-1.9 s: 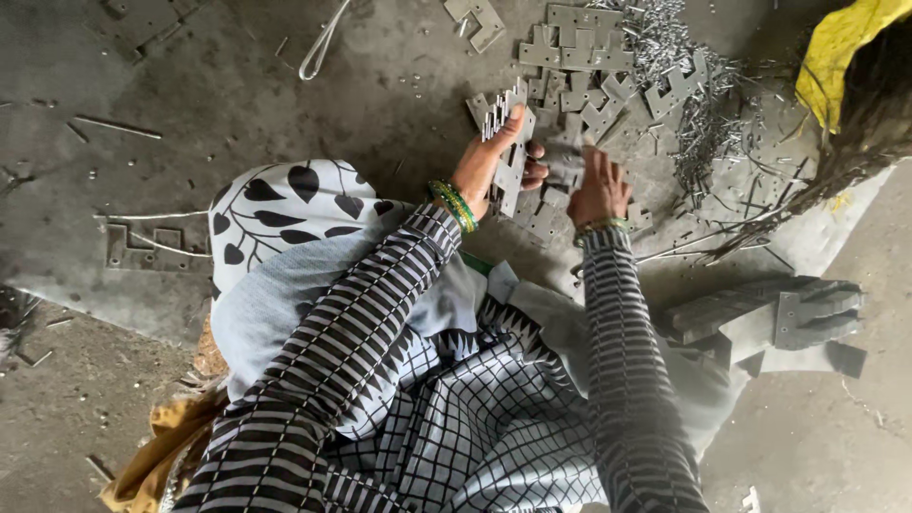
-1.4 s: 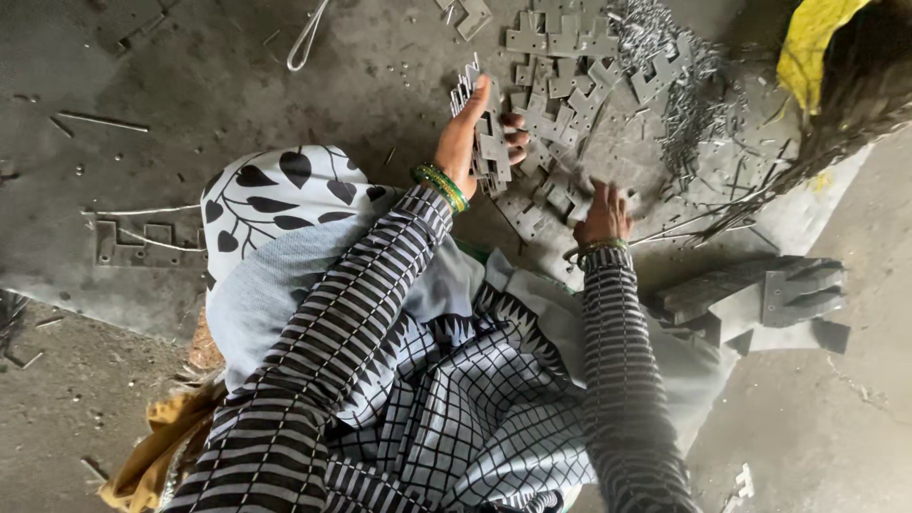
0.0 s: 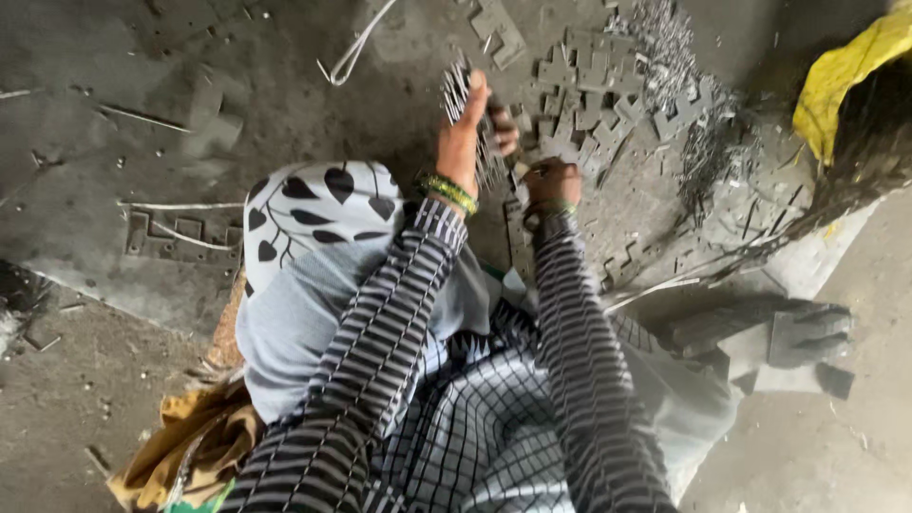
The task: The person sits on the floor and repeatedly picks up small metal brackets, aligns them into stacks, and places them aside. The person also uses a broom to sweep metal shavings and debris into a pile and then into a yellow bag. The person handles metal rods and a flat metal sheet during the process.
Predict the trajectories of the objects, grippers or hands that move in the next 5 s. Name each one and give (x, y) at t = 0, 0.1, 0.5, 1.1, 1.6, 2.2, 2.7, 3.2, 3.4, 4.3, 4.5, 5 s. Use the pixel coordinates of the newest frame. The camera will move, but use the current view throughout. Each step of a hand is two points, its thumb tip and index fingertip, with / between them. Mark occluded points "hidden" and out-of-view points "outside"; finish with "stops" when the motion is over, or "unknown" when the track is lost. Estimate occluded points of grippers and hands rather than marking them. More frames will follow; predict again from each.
thick stack of notched metal brackets: (473, 125) (454, 119) (451, 120) (494, 121) (509, 133) (499, 146) (522, 172) (543, 173) (543, 159) (523, 118) (521, 122) (523, 130)
left hand: (472, 84)/(495, 85) (455, 80)/(469, 79) (445, 74)/(454, 73) (509, 100)/(525, 101) (514, 93)/(535, 104) (522, 108)/(524, 121) (547, 138)/(546, 152) (560, 168)/(573, 166) (561, 143)/(567, 145) (534, 89)/(539, 98) (533, 93)/(536, 101) (538, 98)/(542, 105)
right hand: (529, 166)/(540, 164) (534, 164)/(548, 158) (549, 139)/(562, 137) (534, 184)/(549, 164) (524, 248)/(550, 225) (520, 223)/(535, 194) (618, 170)/(626, 148) (605, 257)/(629, 262) (612, 220)/(626, 213) (588, 190)/(603, 179) (590, 194)/(605, 182) (626, 177)/(631, 178)

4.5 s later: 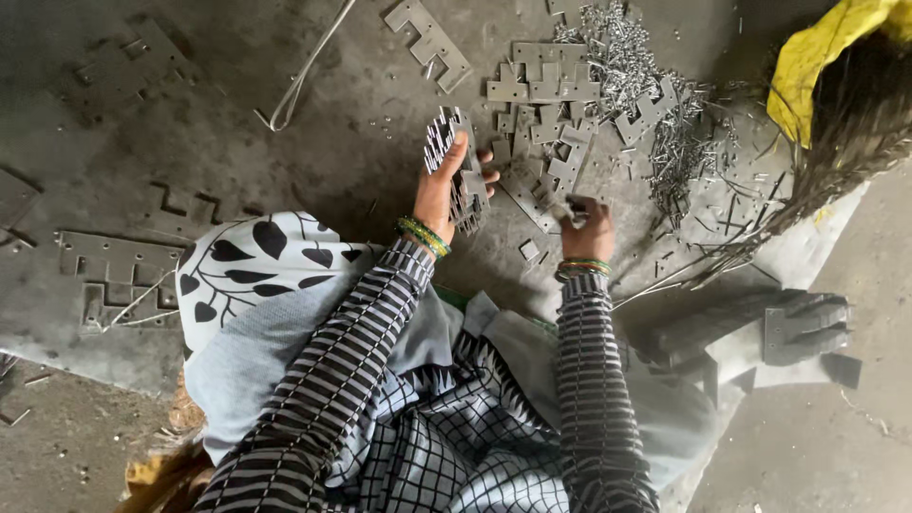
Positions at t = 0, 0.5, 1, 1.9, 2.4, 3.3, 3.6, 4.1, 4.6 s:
thick stack of notched metal brackets: (456, 168) (463, 173) (488, 174) (459, 167) (476, 169) (460, 166) (463, 159) (458, 162) (449, 151)
left hand: (459, 141)/(471, 144) (469, 143)/(482, 144) (492, 156)/(514, 162) (473, 144)/(476, 139) (483, 151)/(493, 147) (468, 137)/(471, 127) (465, 140)/(480, 136) (474, 144)/(472, 136) (459, 131)/(460, 124)
right hand: (554, 220)/(568, 206) (583, 201)/(592, 201) (517, 193)/(520, 170) (566, 203)/(583, 203) (562, 187)/(576, 167) (549, 194)/(580, 181) (510, 169)/(544, 168) (535, 165)/(531, 143) (538, 215)/(553, 207)

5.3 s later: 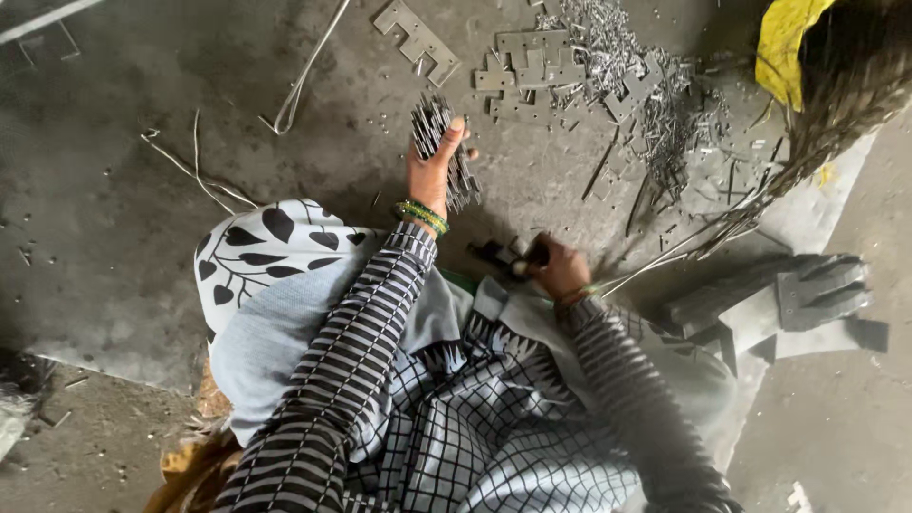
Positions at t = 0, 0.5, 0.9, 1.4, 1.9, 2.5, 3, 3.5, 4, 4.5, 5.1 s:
thick stack of notched metal brackets: (445, 151) (484, 186) (471, 175) (490, 189) (496, 199) (567, 200) (680, 353) (645, 326) hidden hidden hidden
notched flat metal bracket: (633, 88) (633, 88) (633, 88) (633, 88) (633, 88) (633, 88) (633, 88) (629, 95) (625, 101) (621, 108) outside
small rectangular metal sheet: (750, 319) (750, 319) (750, 319) (750, 319) (750, 319) (750, 319) (791, 351) (745, 323) stops
left hand: (458, 124)/(454, 118) (507, 171)/(500, 165) (499, 158)/(484, 143) (469, 197)/(468, 128) (486, 211)/(491, 161) (586, 245)/(574, 192) (730, 327)/(767, 300) (600, 231)/(629, 184) (469, 167)/(460, 152) (478, 176)/(472, 166) (482, 186)/(470, 174)
right hand: (540, 249)/(550, 229) (527, 215)/(529, 203) (514, 208)/(545, 162) (510, 213)/(519, 167) (493, 217)/(546, 170) (601, 238)/(632, 179) (742, 349)/(818, 341) (739, 309)/(801, 301) (632, 156)/(653, 127) (617, 100)/(644, 53) outside

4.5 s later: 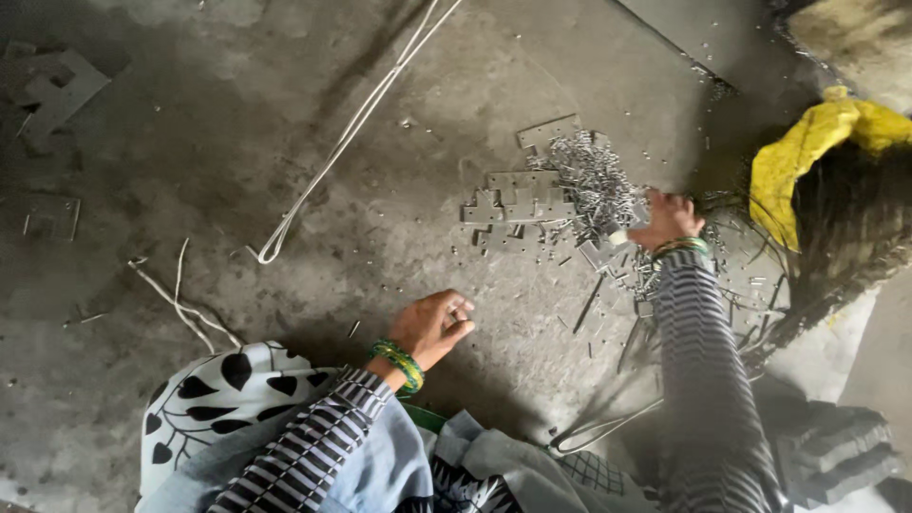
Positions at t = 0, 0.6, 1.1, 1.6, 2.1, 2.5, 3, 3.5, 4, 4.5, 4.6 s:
thin stack of notched metal brackets: hidden hidden hidden hidden (446, 261) (444, 269) (469, 279) (458, 292) (473, 306) (448, 294) (444, 289)
notched flat metal bracket: (627, 235) (244, 63) hidden hidden hidden hidden hidden hidden hidden hidden hidden
left hand: (472, 323)/(468, 309) (477, 330)/(467, 312) (499, 333)/(488, 315) (479, 296)/(471, 286) (439, 246)/(454, 252) (449, 263)/(472, 253) (475, 272)/(485, 285) (472, 275)/(476, 300) (484, 309)/(497, 315) (464, 272)/(475, 279) (464, 271)/(472, 278)
right hand: (622, 233)/(648, 190) (258, 69)/(241, 42) (522, 144)/(521, 110) (551, 158)/(545, 128) (530, 232)/(532, 222) (544, 297)/(535, 266) (551, 321)/(559, 308) (563, 340)/(576, 324) (544, 282)/(551, 259) (534, 303)/(551, 291) (543, 305)/(556, 295)

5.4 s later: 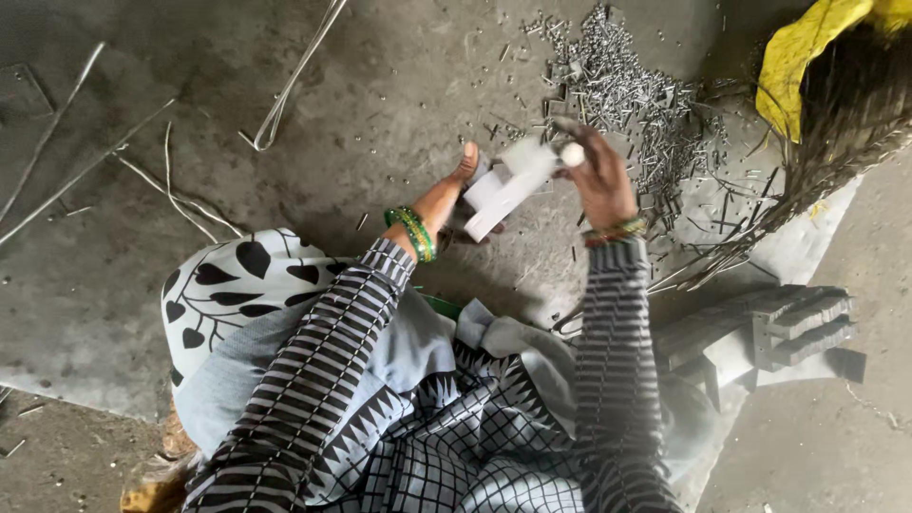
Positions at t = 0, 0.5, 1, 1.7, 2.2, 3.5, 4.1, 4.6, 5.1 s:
thin stack of notched metal brackets: (482, 190) (456, 174) (448, 167) (454, 164) (479, 194) (746, 356) (776, 355) (754, 342) (754, 342)
palm-leaf hand broom: (844, 135) (844, 135) (844, 135) (844, 135) (844, 135) (844, 135) (844, 135) (841, 187) outside
short looped metal wire rod: (670, 282) (670, 282) (670, 282) (670, 282) (670, 282) (670, 282) (679, 287) (655, 263) (576, 137)
left hand: (468, 151)/(500, 194) (469, 152)/(474, 177) (464, 161)/(466, 160) (461, 146)/(469, 155) (481, 190)/(471, 181) (474, 227)/(486, 212) (622, 317)/(635, 290) (599, 253)/(610, 240) (541, 156)/(566, 145)
right hand: (551, 164)/(564, 136) (526, 205)/(548, 201) (551, 107)/(603, 92) (523, 191)/(526, 185) (483, 231)/(496, 205) (728, 374)/(749, 357) (735, 360)/(791, 367) (717, 244)/(732, 248) (801, 250)/(820, 251)

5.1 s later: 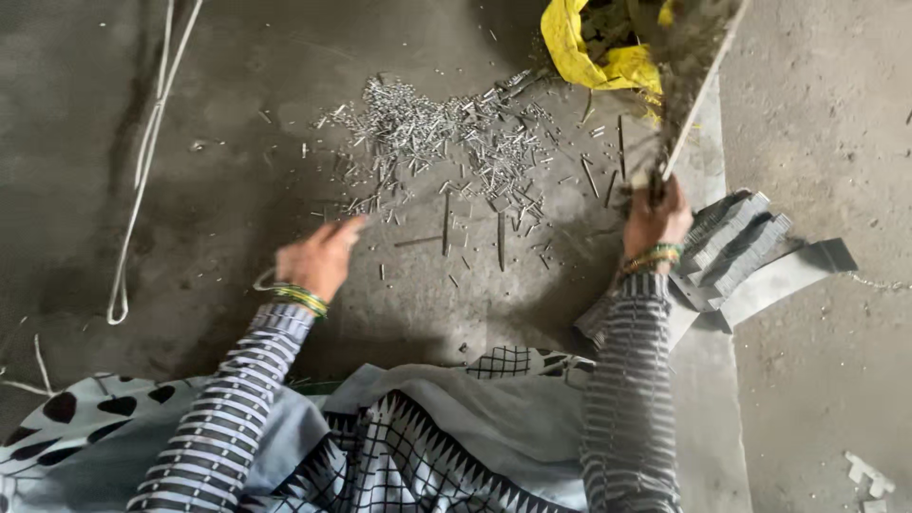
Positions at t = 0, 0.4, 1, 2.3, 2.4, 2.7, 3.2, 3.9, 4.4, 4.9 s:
palm-leaf hand broom: (695, 64) (570, 51) (402, 151) (532, 201) (533, 222) (498, 137) (469, 138) outside (470, 23) (420, 104)
short looped metal wire rod: (335, 221) (204, 162) (170, 197) stops
left hand: (344, 242)/(359, 221) (198, 223)/(184, 195) (362, 242)/(346, 217) (441, 258)/(436, 218) (449, 260)/(441, 224) (441, 181)/(425, 151) (432, 202)/(401, 181) (457, 267)/(452, 227) (372, 365)/(380, 337) (375, 387)/(384, 359)
right hand: (647, 173)/(670, 162) (608, 203)/(632, 164) (545, 271)/(549, 235) (449, 314)/(456, 318) (452, 309)/(461, 313) (456, 303)/(457, 301) (460, 271)/(459, 260) (548, 102)/(577, 73) (561, 143)/(569, 112) (506, 211)/(509, 182)

